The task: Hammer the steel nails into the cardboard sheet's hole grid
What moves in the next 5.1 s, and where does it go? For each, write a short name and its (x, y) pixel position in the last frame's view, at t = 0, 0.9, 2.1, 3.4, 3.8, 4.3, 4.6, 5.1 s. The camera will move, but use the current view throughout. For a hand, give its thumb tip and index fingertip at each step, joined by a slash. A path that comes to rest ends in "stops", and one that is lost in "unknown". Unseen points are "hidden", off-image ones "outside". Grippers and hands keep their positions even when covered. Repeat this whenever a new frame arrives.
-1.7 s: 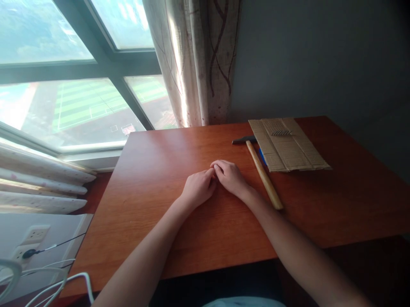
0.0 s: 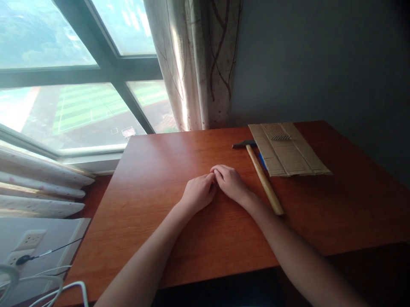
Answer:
wooden-handled hammer: (261, 173) (261, 173) (185, 195) (138, 219) (134, 225) stops
cardboard sheet with hole grid: (286, 148) (286, 148) (286, 148) (286, 148) (286, 148) (274, 147) (228, 149) (179, 159)
left hand: (213, 184)/(214, 183) (215, 183)/(217, 183) (190, 185)/(184, 177) (140, 198)/(132, 192) (217, 173)/(213, 164) (259, 156)/(257, 151) (214, 160)/(214, 152) (168, 173)/(171, 164)
right hand: (216, 171)/(211, 175) (236, 178)/(232, 177) (198, 228)/(193, 211) (262, 196)/(256, 193) (333, 151)/(332, 147) (295, 151)/(287, 147) (250, 152)/(243, 149) (202, 155)/(194, 153)

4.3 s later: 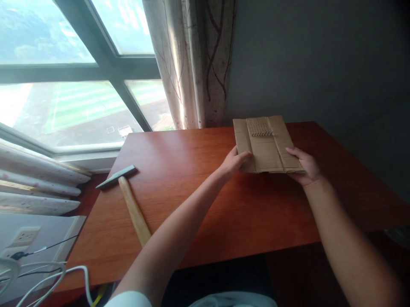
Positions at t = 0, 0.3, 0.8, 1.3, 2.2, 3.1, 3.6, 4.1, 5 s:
cardboard sheet with hole grid: (265, 145) (221, 146) (175, 155) (169, 154) (173, 151) stops
steel nail: hidden hidden hidden hidden (163, 146) (151, 191) (148, 195) stops
steel nail: hidden hidden hidden hidden hidden hidden (165, 145) (141, 139) (148, 191)
left hand: (251, 153)/(249, 149) (207, 156)/(208, 149) (164, 168)/(167, 159) unknown
right hand: (284, 149)/(277, 145) (242, 149)/(235, 146) (197, 152)/(189, 150) (185, 145)/(179, 141) (177, 157)/(168, 153) stops

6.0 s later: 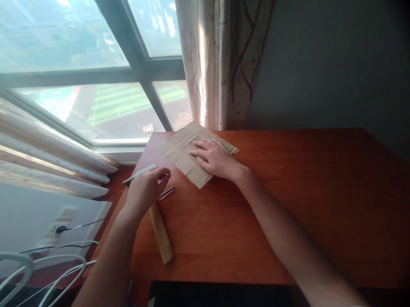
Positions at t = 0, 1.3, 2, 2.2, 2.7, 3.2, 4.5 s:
steel nail: (169, 176) (169, 189) (169, 189) (169, 189) (169, 189) hidden hidden
steel nail: hidden (192, 141) (165, 167) (171, 185) (169, 187) (169, 187) hidden
steel nail: hidden hidden hidden hidden hidden (193, 141) (169, 187)
left hand: (169, 176)/(169, 176) (189, 143)/(189, 143) (164, 169)/(162, 166) (170, 183)/(170, 184) (179, 149)/(179, 146) (190, 143)/(191, 143) (168, 160)/(169, 157)

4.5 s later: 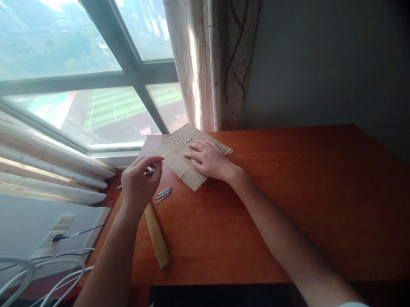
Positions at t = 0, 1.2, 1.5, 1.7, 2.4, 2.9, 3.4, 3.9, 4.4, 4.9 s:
steel nail: (188, 142) (157, 158) (161, 185) (164, 188) (162, 190) hidden hidden hidden hidden hidden
steel nail: (190, 141) (190, 141) (190, 141) (190, 141) (190, 141) (178, 126) (167, 185) (164, 189) hidden hidden
steel nail: (192, 139) (192, 139) (192, 139) (192, 139) (192, 139) (192, 139) (192, 139) (192, 139) (192, 139) (168, 123)
left hand: (162, 164)/(163, 161) (155, 155)/(154, 152) (161, 186)/(162, 186) (164, 190)/(164, 191) (179, 148)/(181, 146) (175, 123)/(176, 124) (166, 185)/(165, 186) (163, 173)/(163, 174) (190, 140)/(189, 140) (164, 123)/(164, 123)

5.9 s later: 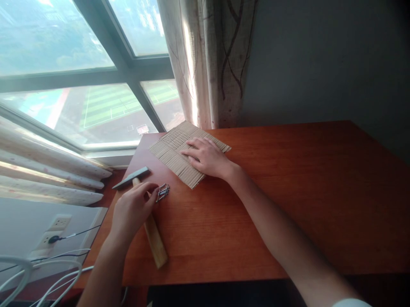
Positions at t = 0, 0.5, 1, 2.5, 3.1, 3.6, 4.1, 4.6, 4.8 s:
cardboard sheet with hole grid: (188, 152) (188, 152) (168, 145) stops
left hand: (158, 191)/(157, 191) (160, 190)/(159, 189) (183, 198)/(186, 198) (236, 173)/(239, 181) stops
right hand: (189, 158)/(182, 153) (189, 158)/(181, 153) (168, 150)/(164, 148) (231, 165)/(221, 173) stops

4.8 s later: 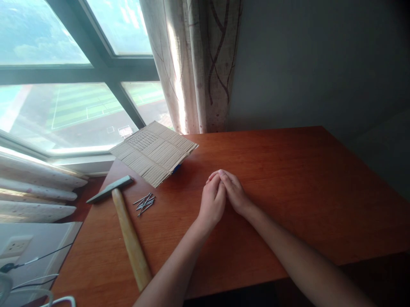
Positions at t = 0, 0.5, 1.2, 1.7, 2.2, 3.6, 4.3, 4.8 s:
left hand: (224, 181)/(229, 187) (225, 181)/(230, 187) (225, 181)/(230, 187) (225, 180)/(230, 187) (225, 181)/(229, 189) (226, 184)/(229, 188) (229, 198)/(234, 183) (200, 204)/(201, 200)
right hand: (221, 170)/(211, 181) (221, 171)/(210, 180) (220, 171)/(210, 180) (220, 171)/(211, 181) (219, 172)/(211, 182) (219, 176)/(212, 180) (220, 169)/(216, 176) (211, 181)/(210, 187)

